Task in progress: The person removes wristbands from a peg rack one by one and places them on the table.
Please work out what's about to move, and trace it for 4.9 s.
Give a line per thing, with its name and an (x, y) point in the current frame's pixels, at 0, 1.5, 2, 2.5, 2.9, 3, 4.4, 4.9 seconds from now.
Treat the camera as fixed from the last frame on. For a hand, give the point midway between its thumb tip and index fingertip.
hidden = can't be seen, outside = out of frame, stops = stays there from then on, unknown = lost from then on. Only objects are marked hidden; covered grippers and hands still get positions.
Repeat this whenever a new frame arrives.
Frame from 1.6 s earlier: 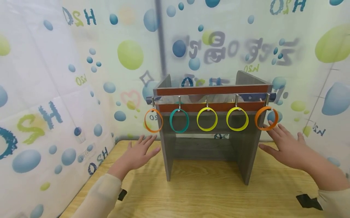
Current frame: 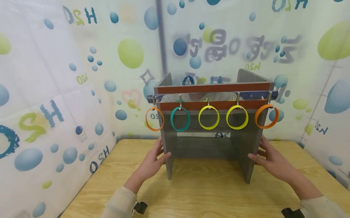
orange wristband: (155, 119) (154, 118) (156, 119) (155, 114) (160, 115) (161, 115) (212, 158) (236, 174)
left hand: (165, 143) (153, 127) (153, 126) (151, 121) (156, 122) (157, 123) (201, 157) (225, 173)

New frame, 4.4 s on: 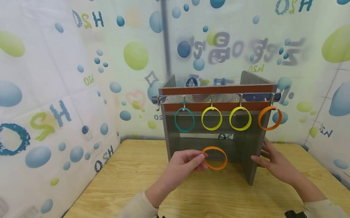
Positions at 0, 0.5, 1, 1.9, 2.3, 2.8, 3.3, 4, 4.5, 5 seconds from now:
orange wristband: (214, 158) (238, 175) (251, 191) (258, 203) stops
left hand: (204, 157) (228, 174) (240, 188) (249, 196) (249, 196) (249, 176) (219, 144) (188, 130) (185, 131) (179, 129)

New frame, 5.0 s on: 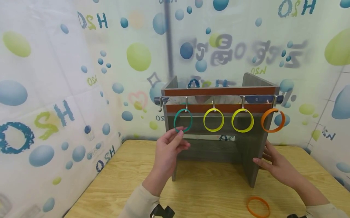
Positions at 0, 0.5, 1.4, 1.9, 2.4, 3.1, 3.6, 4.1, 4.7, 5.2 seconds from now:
teal wristband: (183, 121) (181, 120) (183, 118) (185, 121) (189, 126) (197, 135) (206, 148) (218, 165) (231, 189) (234, 199)
left hand: (181, 130) (175, 128) (175, 125) (177, 126) (180, 131) (188, 138) (196, 150) (207, 165) (220, 186) (224, 195)

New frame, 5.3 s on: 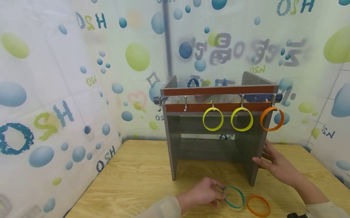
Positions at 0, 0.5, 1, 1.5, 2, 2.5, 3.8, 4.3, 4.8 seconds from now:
teal wristband: (234, 197) (236, 201) (238, 202) stops
left hand: (224, 195) (226, 197) (230, 199) (229, 199) (227, 182) (211, 136) (206, 126) (205, 122) (202, 124)

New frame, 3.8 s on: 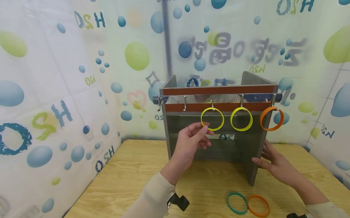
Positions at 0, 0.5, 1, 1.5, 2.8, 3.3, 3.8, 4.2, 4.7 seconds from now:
yellow wristband: (212, 119) (213, 116) (211, 118) (211, 119) (216, 150) (214, 160) (214, 171) (214, 175) (216, 184)
left hand: (205, 126) (204, 122) (202, 124) (202, 125) (206, 150) (205, 159) (205, 170) (205, 174) (207, 181)

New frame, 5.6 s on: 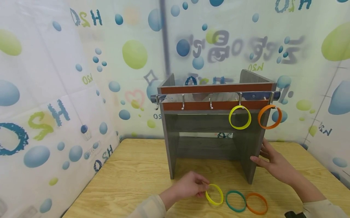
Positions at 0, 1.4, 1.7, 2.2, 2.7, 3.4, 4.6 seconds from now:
yellow wristband: (214, 194) (217, 201) stops
left hand: (207, 188) (211, 194) (210, 194) (212, 188) (219, 173) (229, 133) (233, 125)

